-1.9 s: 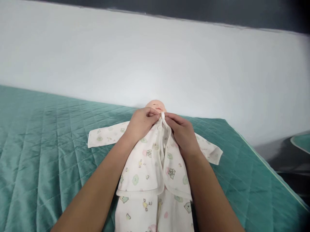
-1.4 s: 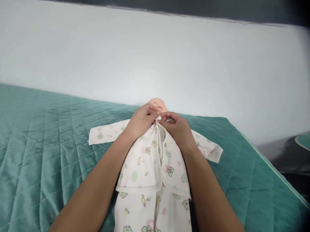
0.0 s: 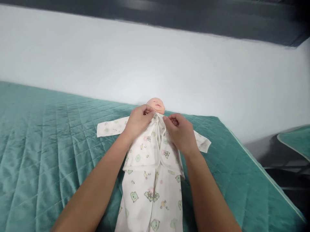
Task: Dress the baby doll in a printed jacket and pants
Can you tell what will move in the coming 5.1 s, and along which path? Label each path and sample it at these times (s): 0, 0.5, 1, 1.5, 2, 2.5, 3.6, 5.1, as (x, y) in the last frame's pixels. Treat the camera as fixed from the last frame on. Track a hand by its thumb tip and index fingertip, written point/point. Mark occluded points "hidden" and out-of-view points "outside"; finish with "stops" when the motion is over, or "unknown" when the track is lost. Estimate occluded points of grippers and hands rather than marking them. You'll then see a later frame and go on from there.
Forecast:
left hand: (155, 113)/(155, 115) (158, 123)/(157, 125) (159, 121)/(159, 122) (159, 121)/(159, 126) (161, 124)/(158, 128) (159, 124)/(159, 125) (158, 128)/(160, 125) (159, 139)/(157, 141)
right hand: (163, 118)/(165, 122) (164, 127)/(162, 128) (167, 126)/(162, 123) (161, 129)/(161, 124) (159, 132)/(160, 125) (160, 130)/(162, 126) (159, 130)/(162, 126) (166, 141)/(169, 150)

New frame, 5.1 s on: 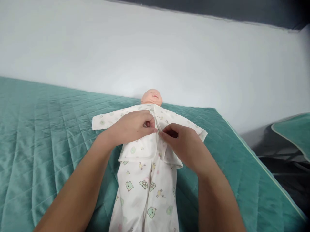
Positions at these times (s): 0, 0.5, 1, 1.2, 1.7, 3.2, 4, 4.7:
left hand: (155, 129)/(153, 131) (158, 127)/(154, 133) (158, 126)/(152, 133) (157, 128)/(152, 135) (156, 133)/(153, 135) (106, 131)/(104, 118) (94, 124)/(96, 115) (87, 133)/(94, 120)
right hand: (162, 131)/(165, 139) (162, 129)/(161, 130) (155, 132)/(155, 130) (152, 134)/(155, 131) (150, 137)/(156, 134) (171, 150)/(169, 133) (200, 138)/(202, 130) (193, 155)/(195, 139)

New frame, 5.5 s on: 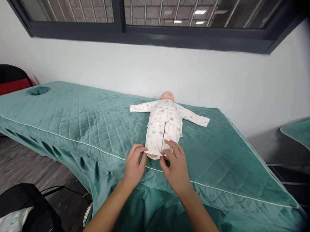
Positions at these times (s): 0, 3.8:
printed baby pants: (161, 140) (166, 150)
bundle of white baby clothes: (14, 220) outside
left hand: (145, 152)/(149, 151) outside/(25, 222)

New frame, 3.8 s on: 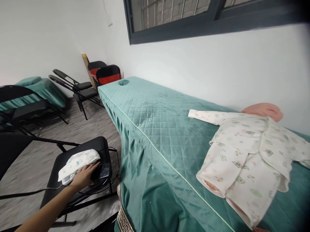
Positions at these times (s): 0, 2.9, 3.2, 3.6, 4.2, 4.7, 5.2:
printed baby jacket: (254, 139) (254, 139) (254, 139) (257, 147) stops
bundle of white baby clothes: (78, 165) hidden outside outside stops
left hand: (90, 182)/(99, 162) (271, 224)/(278, 196) (246, 139)/(256, 136) (265, 121)/(273, 124) (270, 126)/(278, 128) (276, 127)/(280, 130) (280, 131)/(284, 135)

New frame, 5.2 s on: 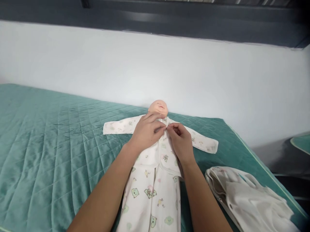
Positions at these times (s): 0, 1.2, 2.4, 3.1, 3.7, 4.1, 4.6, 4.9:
printed baby jacket: (158, 144) (157, 142) (157, 140) (155, 135) (160, 133) (158, 135) (140, 136) (143, 137)
baby doll: (157, 138) (157, 138) (157, 138) (157, 138) (157, 138) (155, 136) (160, 137) (167, 136)
left hand: (164, 127)/(167, 129) (159, 137)/(158, 142) (160, 141)/(162, 138) (110, 118)/(110, 117) (121, 116)/(123, 117) (134, 120)/(133, 117) (123, 118)/(125, 117) (117, 122)/(119, 113)
right hand: (168, 126)/(168, 128) (159, 142)/(161, 142) (160, 141)/(160, 139) (187, 139)/(189, 137) (185, 124)/(185, 124) (139, 122)/(139, 117) (142, 122)/(141, 117) (150, 116)/(149, 111)

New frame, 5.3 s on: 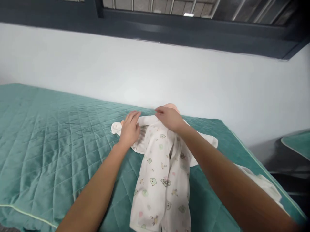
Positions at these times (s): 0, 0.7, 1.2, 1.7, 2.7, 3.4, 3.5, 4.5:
printed baby jacket: (153, 136) (184, 144) (181, 145) (181, 145) (162, 141) stops
printed baby pants: (163, 176) (163, 176) (163, 176) (163, 176) (160, 187) (161, 192) (161, 193) (163, 217)
baby doll: (168, 136) (166, 135) (156, 131) (153, 132) (162, 140) stops
left hand: (138, 124)/(143, 113) (181, 133)/(182, 129) (175, 125)/(176, 122) (174, 123)/(175, 119) (161, 147)/(165, 138) (151, 170)/(152, 158) (150, 168)/(150, 153) (158, 205)/(154, 185)
right hand: (160, 115)/(157, 112) (197, 131)/(195, 131) (201, 133)/(197, 133) (199, 136)/(196, 134) (173, 138)/(170, 128) (175, 160)/(175, 144) (176, 171)/(174, 154) outside/(173, 214)

